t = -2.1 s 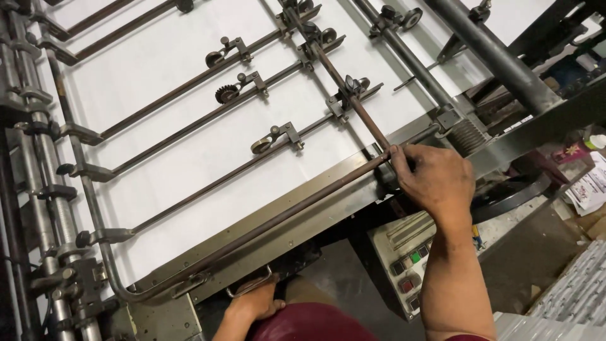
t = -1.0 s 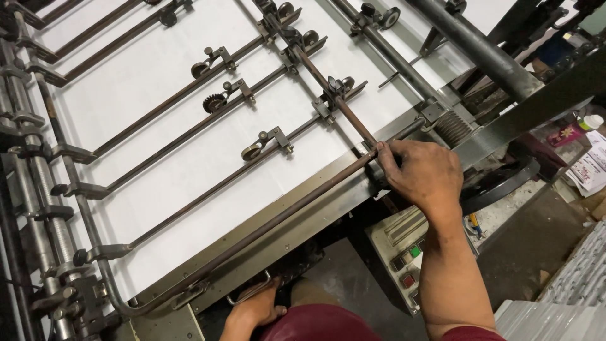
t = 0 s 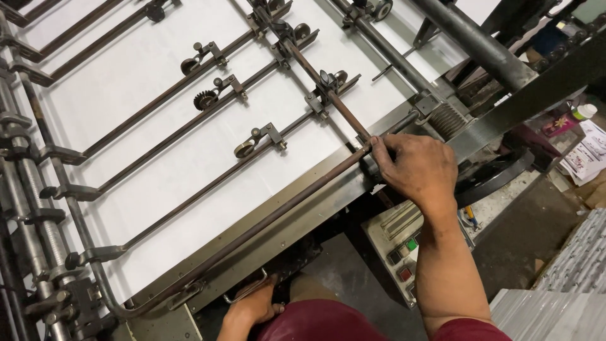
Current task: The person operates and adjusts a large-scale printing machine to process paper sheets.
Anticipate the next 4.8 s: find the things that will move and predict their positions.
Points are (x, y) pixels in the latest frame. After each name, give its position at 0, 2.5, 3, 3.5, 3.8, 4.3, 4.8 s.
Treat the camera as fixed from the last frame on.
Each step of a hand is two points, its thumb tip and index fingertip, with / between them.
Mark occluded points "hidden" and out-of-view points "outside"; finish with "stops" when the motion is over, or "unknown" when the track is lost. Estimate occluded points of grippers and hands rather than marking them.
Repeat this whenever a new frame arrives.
left hand: (283, 309)/(275, 275) (280, 313)/(271, 293) (281, 317)/(271, 291) (279, 319)/(269, 299) (278, 315)/(268, 289) (283, 303)/(274, 274) (281, 289)/(275, 262)

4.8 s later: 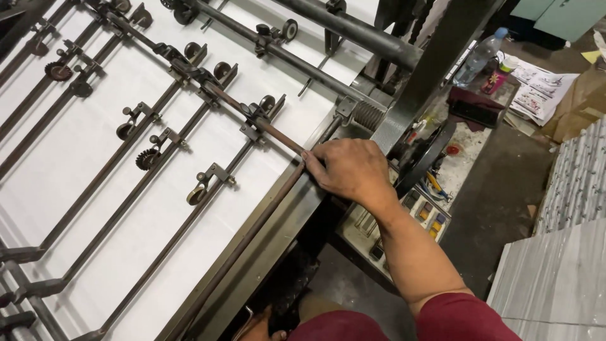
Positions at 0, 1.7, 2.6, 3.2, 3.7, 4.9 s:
left hand: (283, 328)/(271, 301) outside/(211, 327) (250, 324)/(239, 293) (253, 318)/(242, 288) (252, 316)/(242, 286) (240, 325)/(227, 296)
right hand: (304, 157)/(315, 163) (308, 153)/(315, 155) (284, 175)/(301, 175) (278, 177)/(300, 180) (286, 169)/(301, 178) (278, 173)/(295, 169)

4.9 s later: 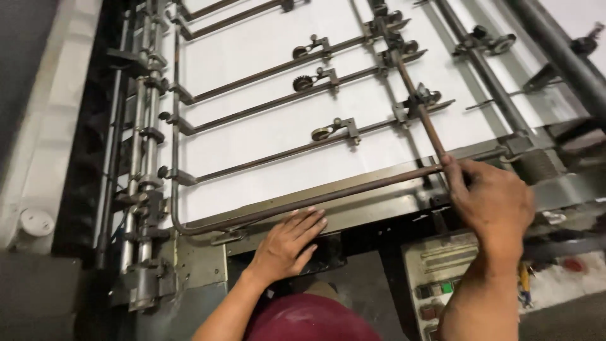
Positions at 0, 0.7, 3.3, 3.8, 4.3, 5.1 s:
left hand: (315, 247)/(326, 219) (318, 245)/(329, 220) (300, 250)/(305, 221) (295, 244)/(304, 222) (297, 249)/(307, 225) (300, 248)/(309, 223)

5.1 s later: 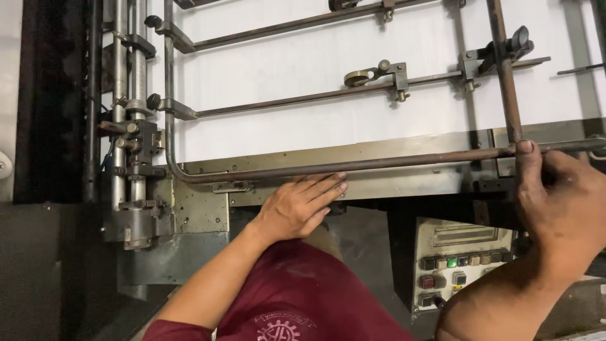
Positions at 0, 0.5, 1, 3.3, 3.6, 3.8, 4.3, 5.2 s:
left hand: (325, 210)/(343, 185) (323, 214)/(341, 188) (325, 216)/(341, 188) (330, 216)/(351, 189) (329, 217)/(349, 190) (332, 218)/(352, 192) (348, 219)/(369, 193) (350, 217)/(369, 193)
right hand: (532, 162)/(539, 174) (525, 155)/(530, 166) (519, 145)/(518, 160) unknown

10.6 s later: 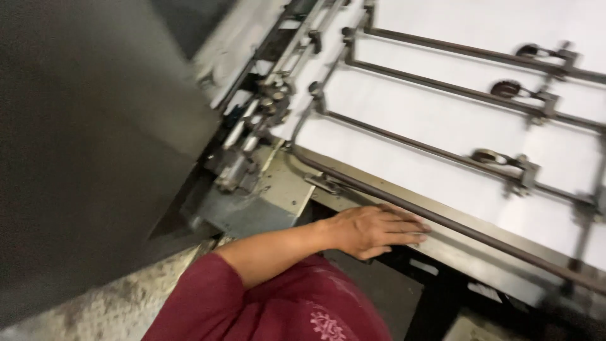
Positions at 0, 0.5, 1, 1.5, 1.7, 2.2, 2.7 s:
left hand: (387, 249)/(424, 236) (407, 261)/(444, 252) (410, 266)/(445, 256) (409, 266)/(445, 256) (409, 265)/(444, 256) (408, 263)/(443, 254) (401, 258)/(436, 248)
right hand: (565, 245)/(577, 248) outside outside outside outside outside outside

